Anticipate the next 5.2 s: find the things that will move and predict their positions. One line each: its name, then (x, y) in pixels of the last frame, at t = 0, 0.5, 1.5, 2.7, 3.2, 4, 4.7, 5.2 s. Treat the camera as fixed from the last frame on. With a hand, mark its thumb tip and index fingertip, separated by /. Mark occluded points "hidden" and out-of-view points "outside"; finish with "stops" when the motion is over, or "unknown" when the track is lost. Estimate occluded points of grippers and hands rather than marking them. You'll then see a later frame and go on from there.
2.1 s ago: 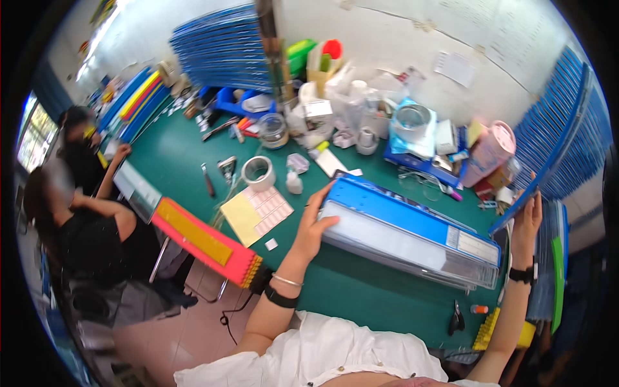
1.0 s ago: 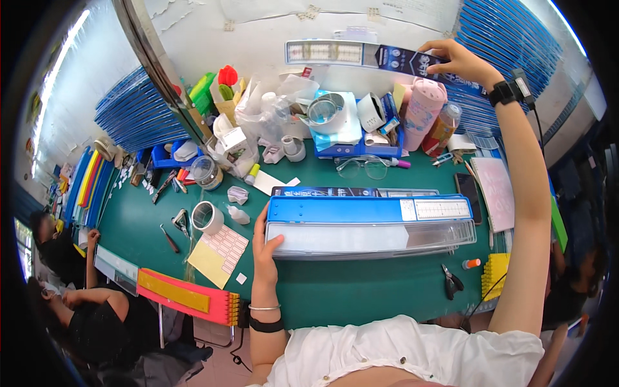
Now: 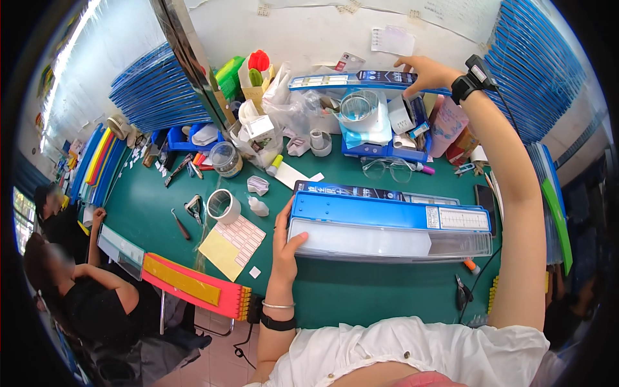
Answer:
stack of white paper strips: (291, 176) (291, 176) (285, 172) (361, 179) (375, 174) (398, 188) (340, 201) (322, 189)
right hand: (408, 95)/(398, 69) (391, 175)/(389, 158) (290, 188)/(301, 173) (378, 194)/(370, 177) (389, 192)/(381, 169) (410, 199)/(394, 173) (348, 201)/(321, 182) (326, 195)/(315, 182)

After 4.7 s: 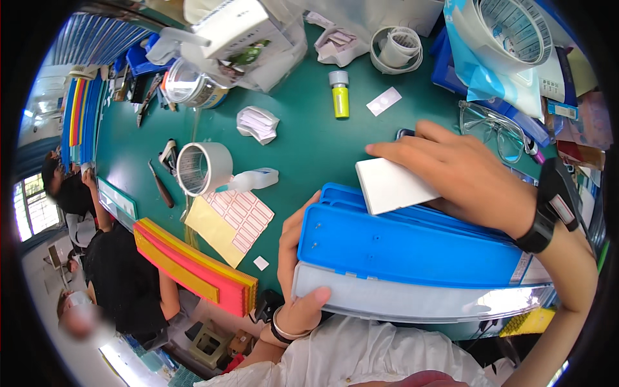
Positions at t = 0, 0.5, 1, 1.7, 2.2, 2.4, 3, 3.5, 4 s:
stack of white paper strips: (411, 182) (378, 138) hidden (562, 201) (562, 238) stops
open long blue case with clear lid: (426, 276) (426, 276) (426, 276) (426, 276) (426, 276) (490, 244) (490, 246) (452, 349) (399, 269)
left hand: (325, 286)/(313, 218) (326, 281)/(312, 206) (295, 247)/(280, 185) (300, 223)/(295, 168) (270, 213)/(280, 169) (269, 216)/(270, 167) (275, 214)/(269, 168) (264, 321)/(255, 275) (294, 281)/(272, 256)
right hand: (425, 187)/(386, 148) (387, 164)/(371, 135) unknown

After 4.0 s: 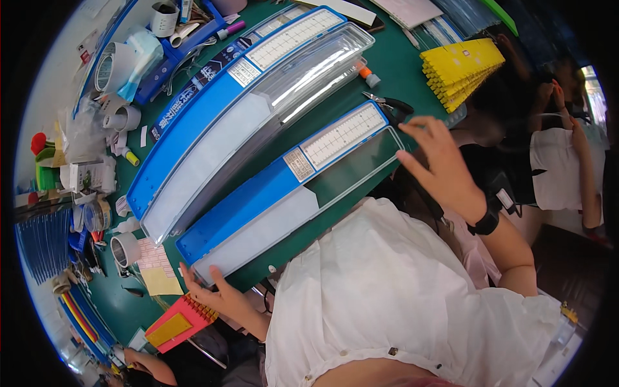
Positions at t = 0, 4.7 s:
left hand: (211, 270)/(184, 266) (295, 280)/(295, 280)
right hand: (408, 147)/(407, 125) (524, 164)/(518, 165)

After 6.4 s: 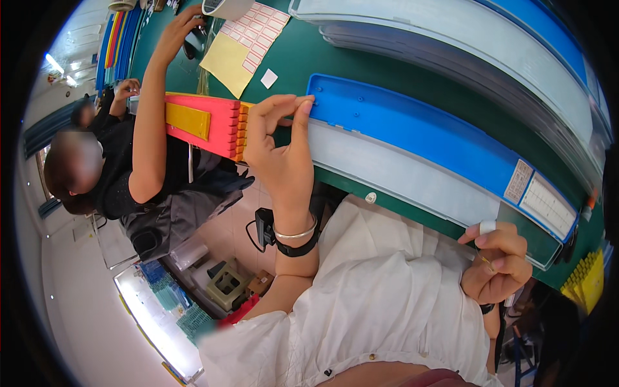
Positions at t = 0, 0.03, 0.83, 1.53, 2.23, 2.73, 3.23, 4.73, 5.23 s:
small fishing hook on thin line: (315, 101) (315, 101) (530, 205) (543, 221) (558, 220) (555, 216) (554, 214) (552, 223) hidden
left hand: (307, 103)/(289, 96) (306, 103)/(289, 97) (517, 200)/(537, 180) (534, 210)/(549, 194) (540, 215)/(554, 202) (539, 207)/(548, 180) (539, 208)/(545, 180) (538, 213)/(545, 189) (493, 257)/(526, 209)
right hand: (480, 263)/(496, 263) (480, 262)/(496, 263) (561, 230)/(563, 231) (556, 254)/(582, 247) (585, 260)/(583, 241) (570, 252)/(591, 244) (551, 243)/(569, 239) (556, 259)/(571, 250) (559, 242)/(566, 250)

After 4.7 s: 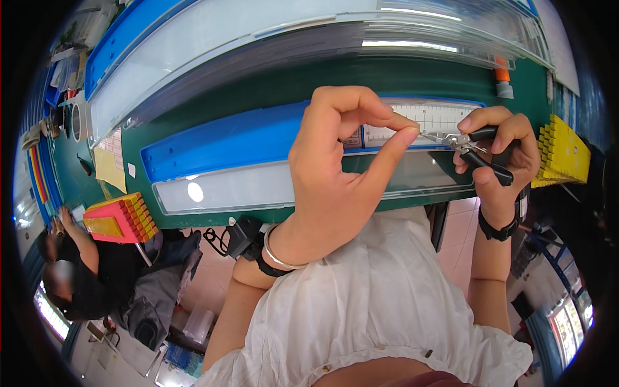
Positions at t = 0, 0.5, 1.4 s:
left hand: (405, 134)/(376, 106) (391, 207)/(396, 137) (398, 209)/(406, 148)
right hand: (468, 171)/(496, 143) (470, 144)/(490, 146) (482, 138)/(503, 148)

